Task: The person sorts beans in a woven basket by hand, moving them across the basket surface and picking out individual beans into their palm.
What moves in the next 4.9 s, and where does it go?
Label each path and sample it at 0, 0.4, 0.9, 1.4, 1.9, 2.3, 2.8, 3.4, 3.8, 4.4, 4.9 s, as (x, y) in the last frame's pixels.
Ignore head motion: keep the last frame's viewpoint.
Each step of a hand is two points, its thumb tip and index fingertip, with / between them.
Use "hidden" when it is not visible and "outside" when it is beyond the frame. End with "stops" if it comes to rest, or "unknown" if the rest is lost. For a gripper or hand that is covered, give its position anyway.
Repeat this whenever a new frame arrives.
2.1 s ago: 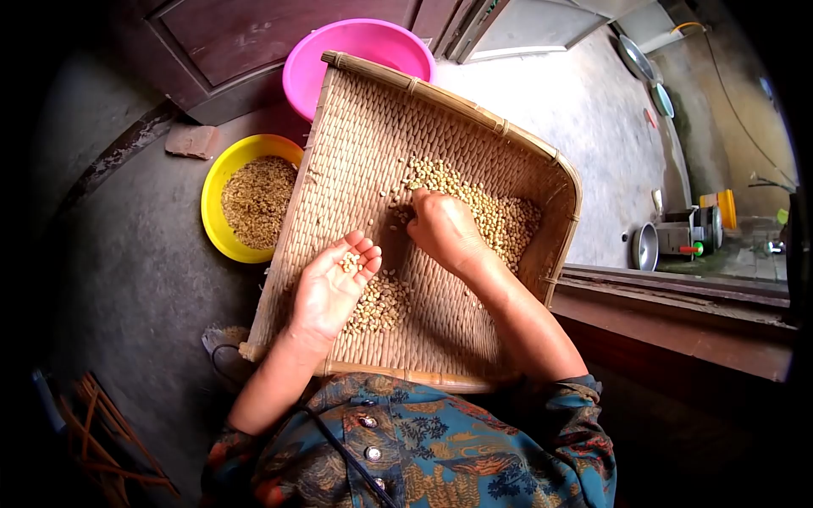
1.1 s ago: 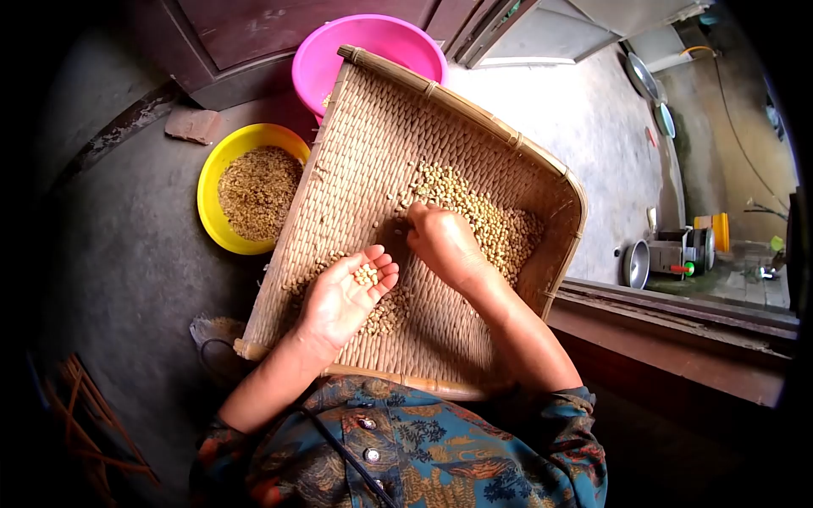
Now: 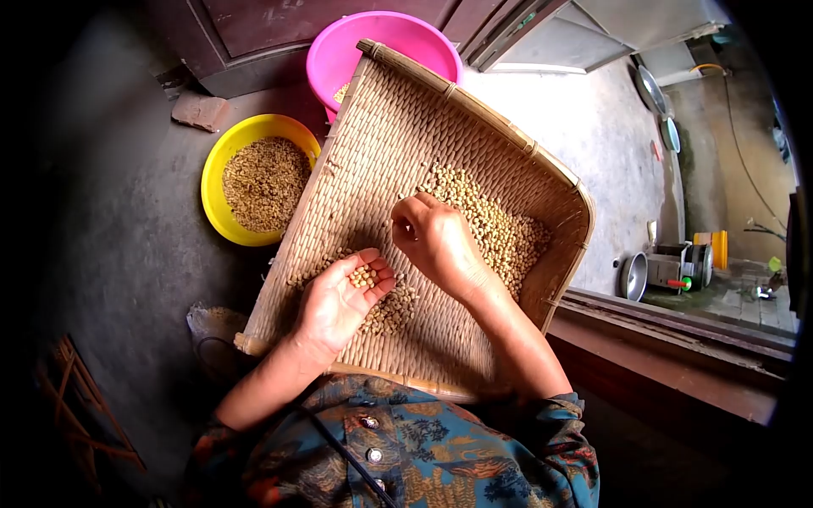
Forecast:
handful of soybeans: (362, 277) (360, 278) (369, 283) (375, 286) (370, 284) (369, 281) (357, 274) (356, 273) (345, 268) (348, 266) (353, 268)
left hand: (354, 256)/(373, 255) (350, 257)/(369, 254) (360, 263)/(378, 260) (368, 268)/(383, 265) (363, 263)/(380, 261) (360, 260)/(378, 257) (348, 256)/(365, 250) (347, 254)/(363, 248) (333, 245)/(350, 242) (336, 245)/(351, 241) (342, 247)/(357, 243)
right hand: (411, 225)/(407, 222) (466, 220)/(463, 210) (434, 267)/(434, 264) (456, 254)/(458, 243) (431, 241)/(431, 243) (447, 240)/(431, 245) (406, 258)/(401, 263) (410, 227)/(411, 225) (398, 242)/(393, 214) (451, 204)/(436, 185) (463, 242)/(457, 234)

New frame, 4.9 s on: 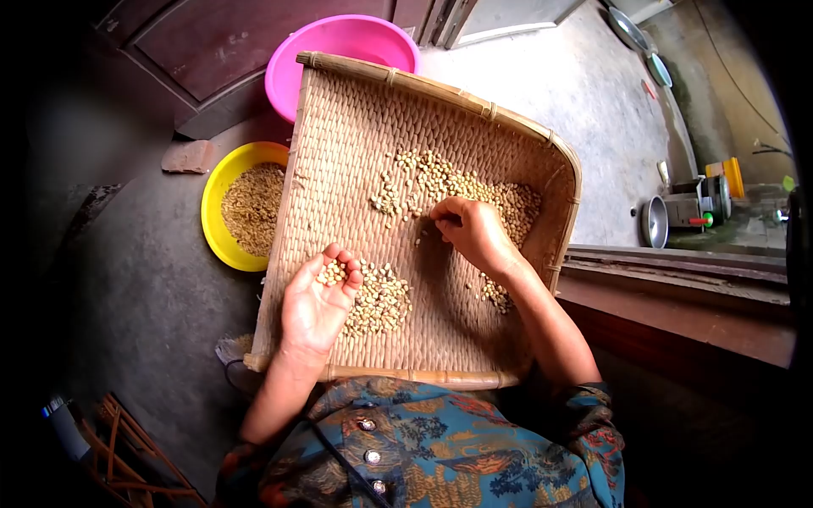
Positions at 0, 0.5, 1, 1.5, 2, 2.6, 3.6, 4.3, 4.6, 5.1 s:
handful of soybeans: (333, 273) (366, 274) (380, 266) (369, 264) (376, 271) (366, 273) (328, 274) stops
left hand: (318, 255)/(332, 248) (357, 254)/(372, 250) (373, 245)/(387, 239) (362, 245)/(377, 239) (367, 251)/(383, 246) (355, 254)/(372, 247) (313, 257)/(328, 247) stops
right hand: (444, 224)/(437, 217) (435, 257)/(434, 252) (427, 237)/(428, 220) (424, 216)/(425, 208) (422, 231)/(419, 220) (420, 227)/(419, 218) (393, 213)/(393, 206) (396, 214)/(394, 209) (379, 219)/(377, 213) (364, 240)/(360, 228)

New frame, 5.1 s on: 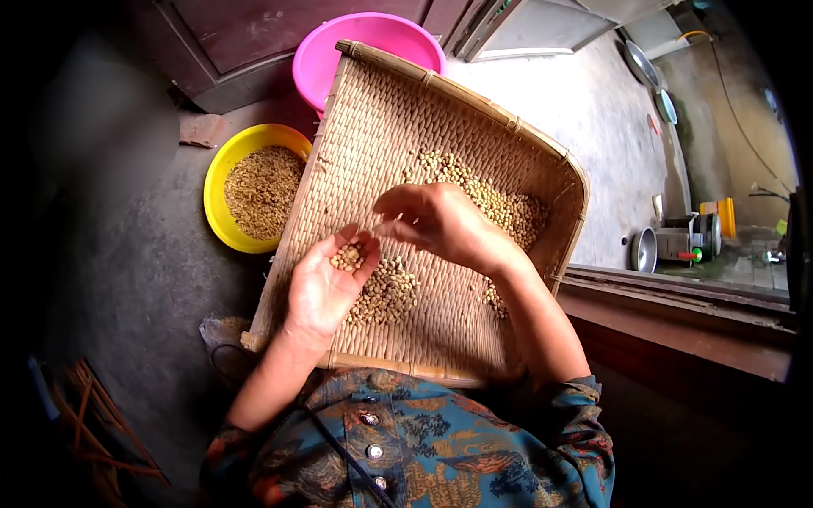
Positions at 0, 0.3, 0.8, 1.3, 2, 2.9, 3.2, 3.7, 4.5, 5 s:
left hand: (332, 236)/(352, 228) (325, 237)/(342, 234) (323, 236)/(337, 233) (322, 236)/(336, 234) (341, 241)/(355, 238) (325, 232)/(341, 225) (326, 231)/(341, 226) (325, 235)/(340, 229) (342, 243)/(357, 237) (353, 244)/(367, 241)
right hand: (391, 227)/(387, 214) (422, 231)/(416, 226) (407, 248)/(395, 232) (411, 246)/(401, 211) (421, 232)/(423, 224) (394, 253)/(387, 242) (484, 186)/(481, 177) (436, 173)/(425, 153) (438, 219)/(437, 208) (421, 198)/(419, 187)

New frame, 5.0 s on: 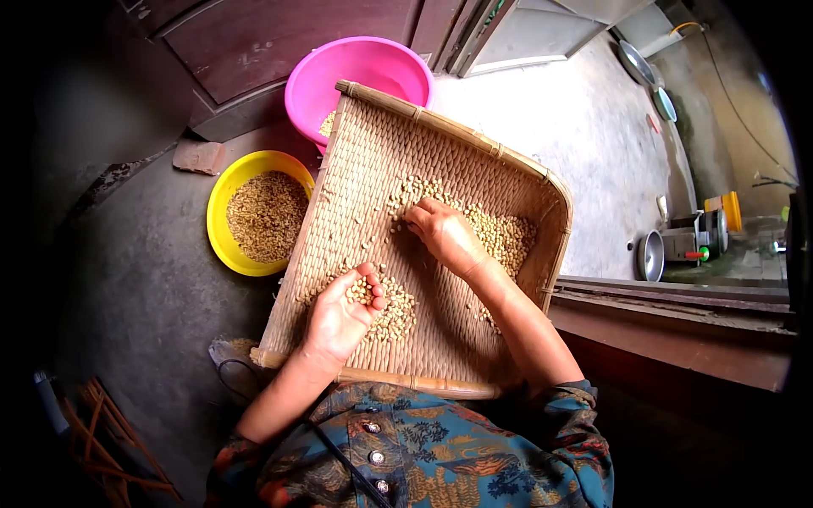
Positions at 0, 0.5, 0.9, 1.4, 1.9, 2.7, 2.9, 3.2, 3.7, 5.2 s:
handful of soybeans: (361, 292) (367, 283) (368, 288) (362, 286) (360, 284) (359, 284) (359, 284) (360, 283) (355, 277) (366, 288)
right hand: (415, 225)/(413, 214) (409, 260)/(407, 249) (396, 234)/(395, 217) (410, 242)/(407, 232) (407, 219)/(409, 194) (409, 219)/(408, 212) (414, 227)/(413, 221) (406, 240)/(405, 230) (409, 252)/(410, 244) (394, 283)/(391, 272)

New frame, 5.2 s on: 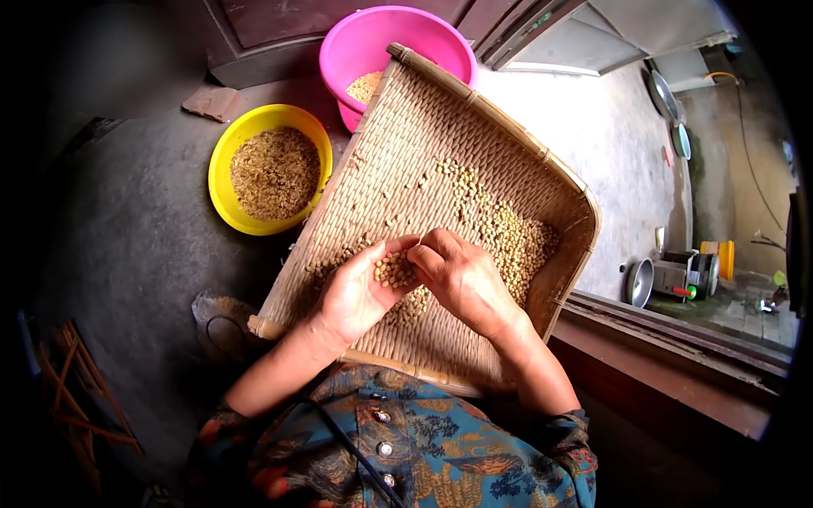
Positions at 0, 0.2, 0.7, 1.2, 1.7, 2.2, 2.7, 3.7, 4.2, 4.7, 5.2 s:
handful of soybeans: (393, 269) (384, 265) (359, 255) (358, 251) (344, 246) (346, 247) (351, 247) (369, 250) stops
left hand: (379, 242)/(413, 236) (369, 238)/(395, 236) (349, 231)/(363, 230) (347, 228)/(363, 226) (325, 222)/(341, 222) (332, 223)/(344, 225) (338, 225)/(349, 226) (354, 225)/(373, 223) (356, 227)/(372, 229) (361, 230)/(375, 229) (361, 232)/(375, 231)
right hand: (424, 269)/(424, 257) (419, 276)/(421, 260) (418, 193)/(417, 182) (400, 211)/(396, 203) (419, 202)/(420, 191) (397, 203)/(392, 196) (396, 225)/(393, 206) (417, 227)/(412, 217) (457, 167)/(457, 164) (443, 164)/(443, 169) (471, 174)/(465, 172)

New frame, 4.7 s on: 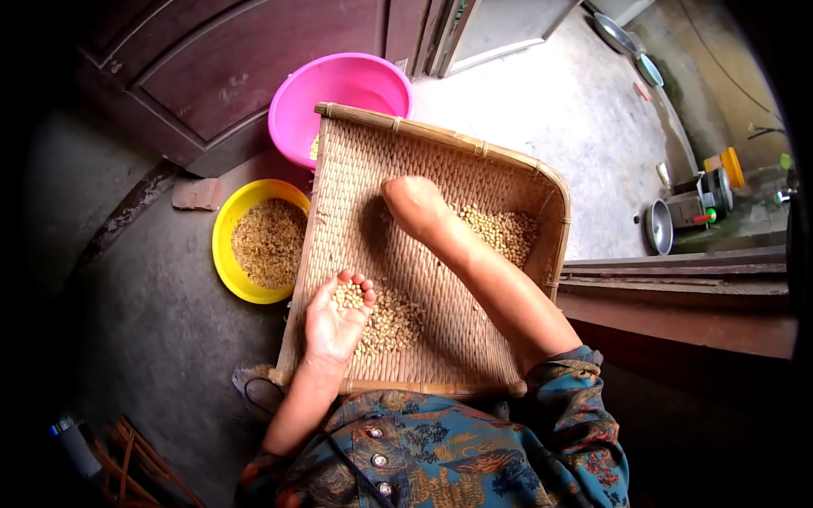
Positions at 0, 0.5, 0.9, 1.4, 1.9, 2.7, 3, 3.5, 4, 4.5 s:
left hand: (334, 279)/(345, 276) (335, 281)/(347, 276) (328, 278)/(347, 265) (331, 276)/(352, 261) (337, 281)/(356, 274) (342, 282)/(357, 279) (343, 284)/(358, 277) (346, 284)/(361, 273) (342, 284)/(355, 275) (334, 281)/(346, 273)
right hand: (393, 194)/(396, 198) (418, 196)/(413, 196) (395, 200)/(402, 202) (419, 242)/(416, 238) (436, 255)/(438, 249) (419, 226)/(419, 225) (414, 239)/(413, 239) (402, 252)/(396, 241) (391, 254)/(389, 242) (403, 325)/(403, 294)

